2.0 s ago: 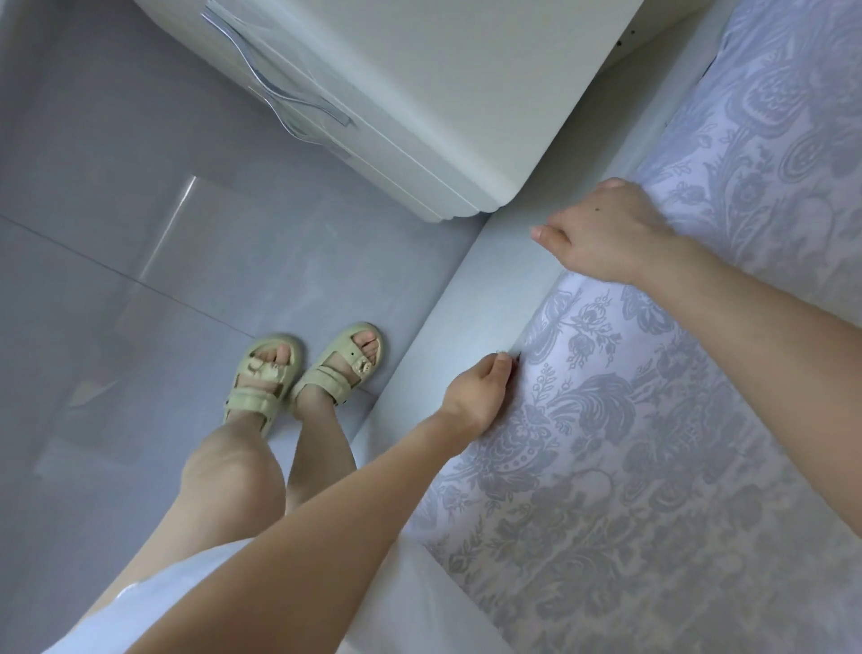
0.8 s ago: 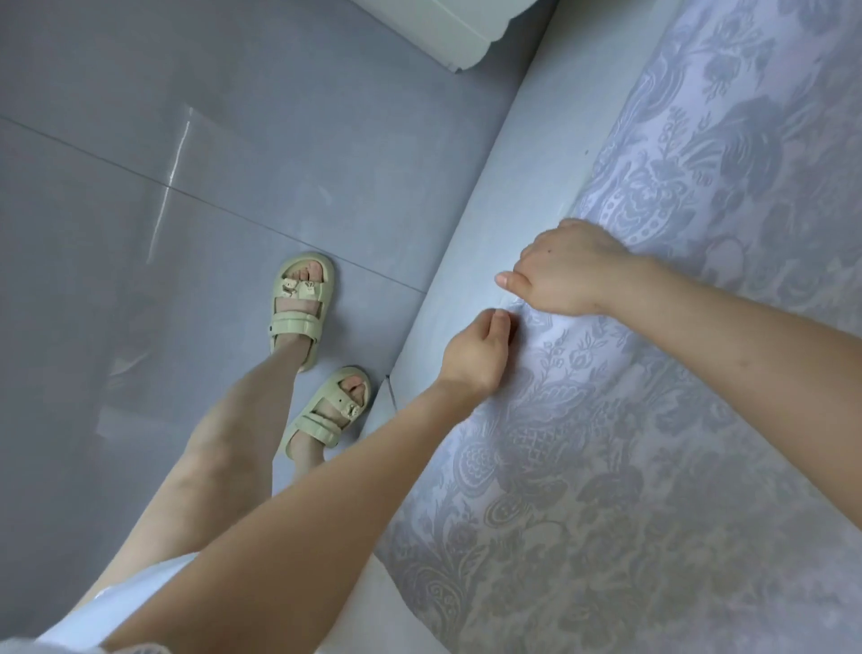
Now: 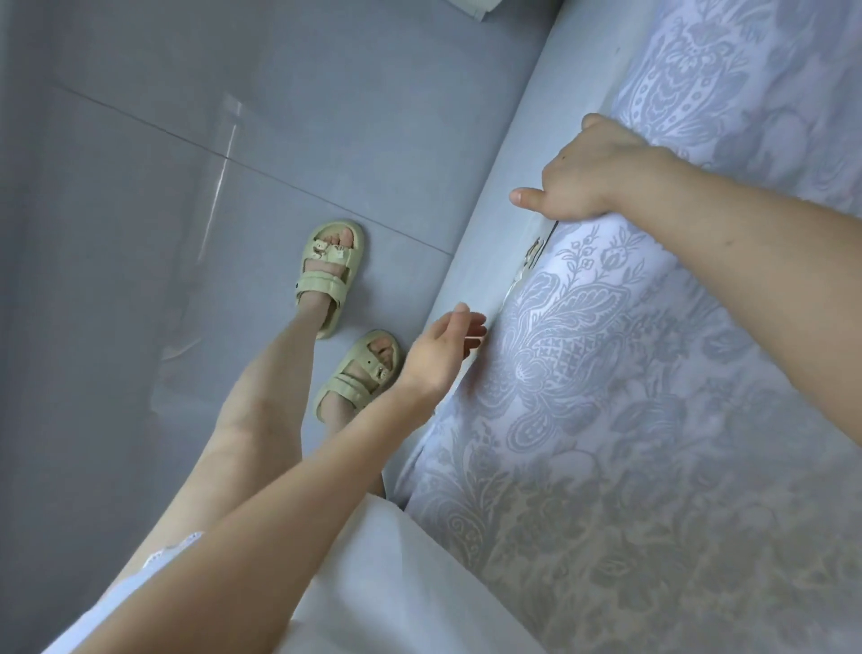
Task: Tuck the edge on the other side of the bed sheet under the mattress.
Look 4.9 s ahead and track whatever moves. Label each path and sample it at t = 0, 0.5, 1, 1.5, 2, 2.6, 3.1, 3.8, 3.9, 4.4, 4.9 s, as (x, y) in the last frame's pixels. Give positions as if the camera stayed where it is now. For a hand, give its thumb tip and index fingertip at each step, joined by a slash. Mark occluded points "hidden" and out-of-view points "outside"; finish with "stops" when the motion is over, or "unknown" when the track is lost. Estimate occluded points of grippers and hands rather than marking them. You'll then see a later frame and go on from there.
lavender floral bed sheet: (660, 364) (606, 452) (512, 542) (519, 590) (481, 636) outside outside outside outside outside outside
left hand: (461, 305)/(489, 325) (481, 366)/(520, 400) (390, 457)/(423, 482) (390, 491)/(432, 519) (373, 540)/(403, 573) (342, 619)/(379, 633) (322, 646)/outside (331, 635)/outside (328, 630)/outside outside outside
right hand: (510, 194)/(575, 206) (435, 351)/(496, 375) (390, 404)/(436, 430) (388, 472)/(441, 458) (348, 533)/(399, 528) (324, 578)/(380, 548) (286, 652)/outside outside outside outside outside

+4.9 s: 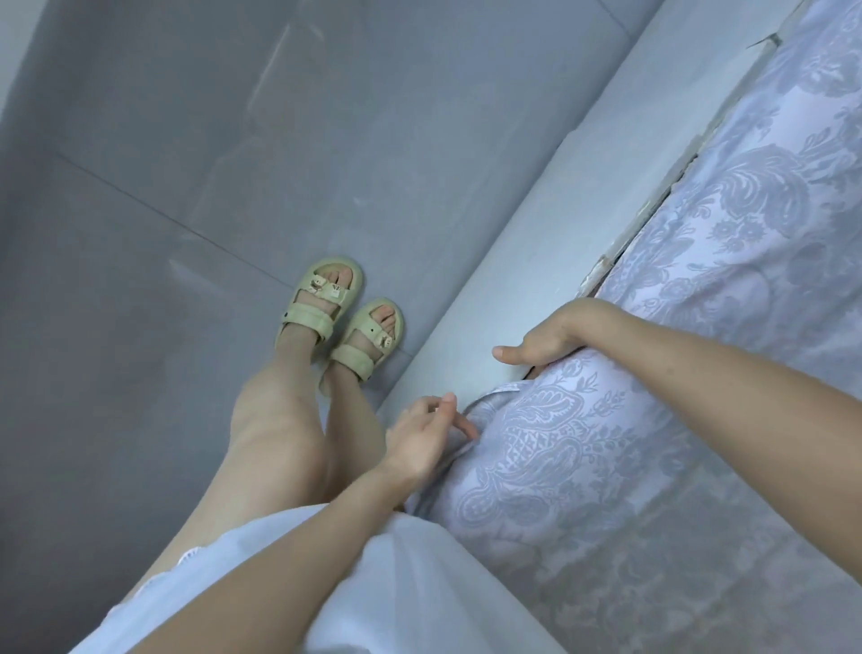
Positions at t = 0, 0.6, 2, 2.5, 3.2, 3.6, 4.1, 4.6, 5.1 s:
lavender floral bed sheet: (673, 418) (652, 465) (716, 630) outside (526, 617) (537, 586) (546, 567) (567, 570) (854, 588)
left hand: (452, 387)/(478, 437) (487, 419)/(519, 445) (419, 504)/(425, 511) (405, 523)/(421, 535) (392, 557)/(412, 585) (342, 534)/(353, 566) (357, 604)/(382, 624) (358, 574)/(365, 584) outside
right hand: (489, 354)/(545, 383) (492, 373)/(548, 419) (557, 492)/(581, 452) (460, 613)/(484, 569) outside/(371, 627) (310, 625)/(356, 604) outside outside/(318, 627) outside

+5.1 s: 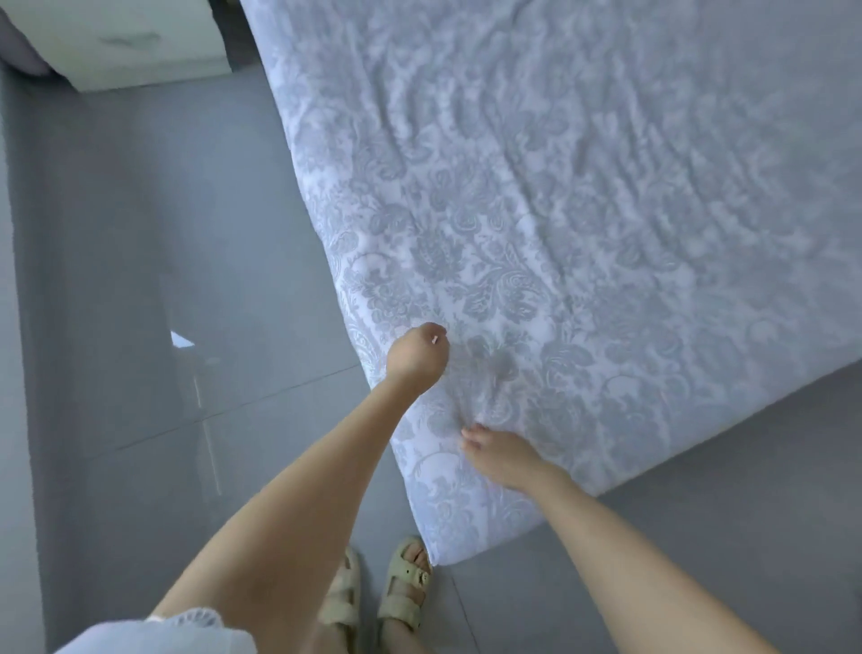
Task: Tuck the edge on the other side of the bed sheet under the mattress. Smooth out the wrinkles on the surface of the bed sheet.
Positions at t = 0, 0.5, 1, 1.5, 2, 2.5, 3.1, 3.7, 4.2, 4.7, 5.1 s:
lavender floral bed sheet: (566, 222) (566, 222) (566, 222) (558, 152) (586, 202) (614, 227) (560, 248) (630, 206) (718, 200) (711, 195) (711, 106)
left hand: (439, 334)/(445, 328) (460, 309)/(469, 305) (416, 55)/(428, 62) (419, 164)/(420, 139) (586, 220)/(584, 209) (710, 272)/(714, 255) (522, 385)/(502, 369) (585, 252)/(573, 228) (767, 212)/(749, 202) (724, 172)/(706, 155) (693, 108)/(673, 94)
right hand: (463, 434)/(464, 443) (620, 337)/(643, 385) (557, 166)/(560, 160) (445, 202)/(449, 180) (615, 217)/(621, 209) (800, 298)/(814, 295) (576, 399)/(555, 379) (625, 255)/(615, 235) (830, 224)/(828, 217) outside (693, 101)/(681, 85)

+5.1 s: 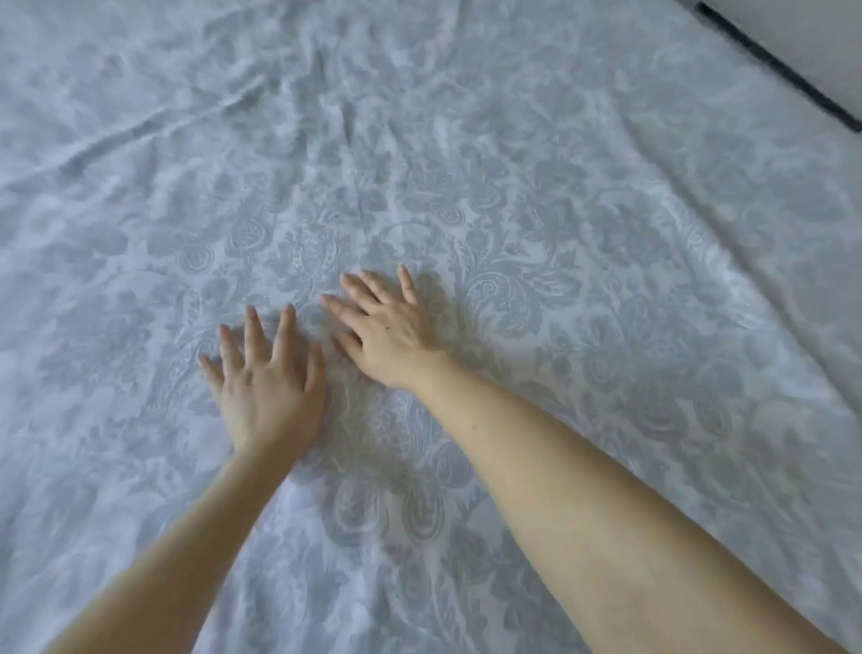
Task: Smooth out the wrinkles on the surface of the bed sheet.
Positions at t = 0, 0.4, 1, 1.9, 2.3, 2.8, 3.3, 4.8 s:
lavender floral bed sheet: (424, 310) (422, 268) (583, 418) outside outside (844, 519) outside outside
left hand: (312, 347)/(287, 309) (427, 280)/(417, 247) (605, 444)/(588, 395) outside outside (837, 587)/(762, 532) outside/(844, 382) outside
right hand: (333, 324)/(323, 285) (579, 252)/(597, 232) outside outside outside outside/(827, 649) outside outside

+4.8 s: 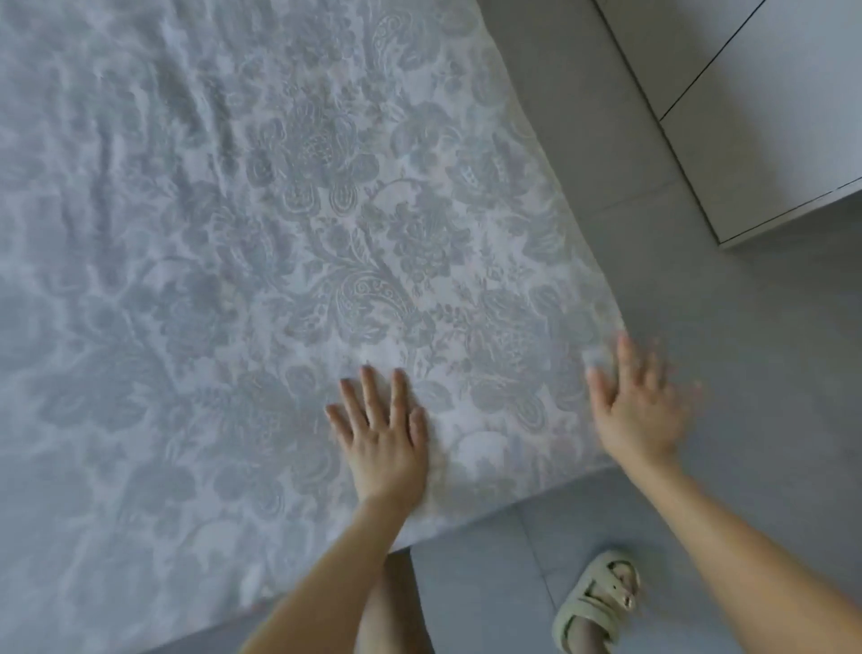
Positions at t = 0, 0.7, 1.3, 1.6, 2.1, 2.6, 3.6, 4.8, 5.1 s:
lavender floral bed sheet: (276, 290) (48, 165) (48, 165) (48, 165) (48, 165) (48, 165) (104, 97) (183, 246) (231, 302)
left hand: (413, 407)/(390, 375) (522, 486)/(498, 458) unknown
right hand: (596, 369)/(628, 344) (763, 436)/(830, 494) unknown

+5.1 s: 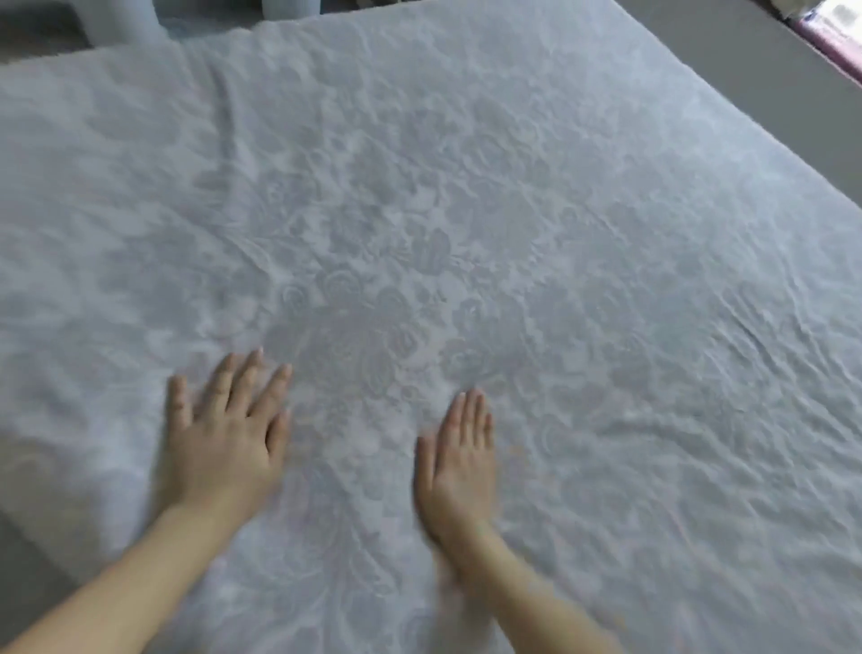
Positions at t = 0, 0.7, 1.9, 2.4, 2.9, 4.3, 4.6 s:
lavender floral bed sheet: (431, 324) (425, 268) (456, 347) (583, 476) (641, 501) (671, 486) (706, 530)
left hand: (280, 412)/(273, 379) outside (338, 382)/(347, 352) (617, 613)/(621, 552) outside outside outside
right hand: (434, 429)/(469, 400) (188, 194)/(222, 168) (410, 438)/(425, 397) outside/(695, 618) outside outside outside

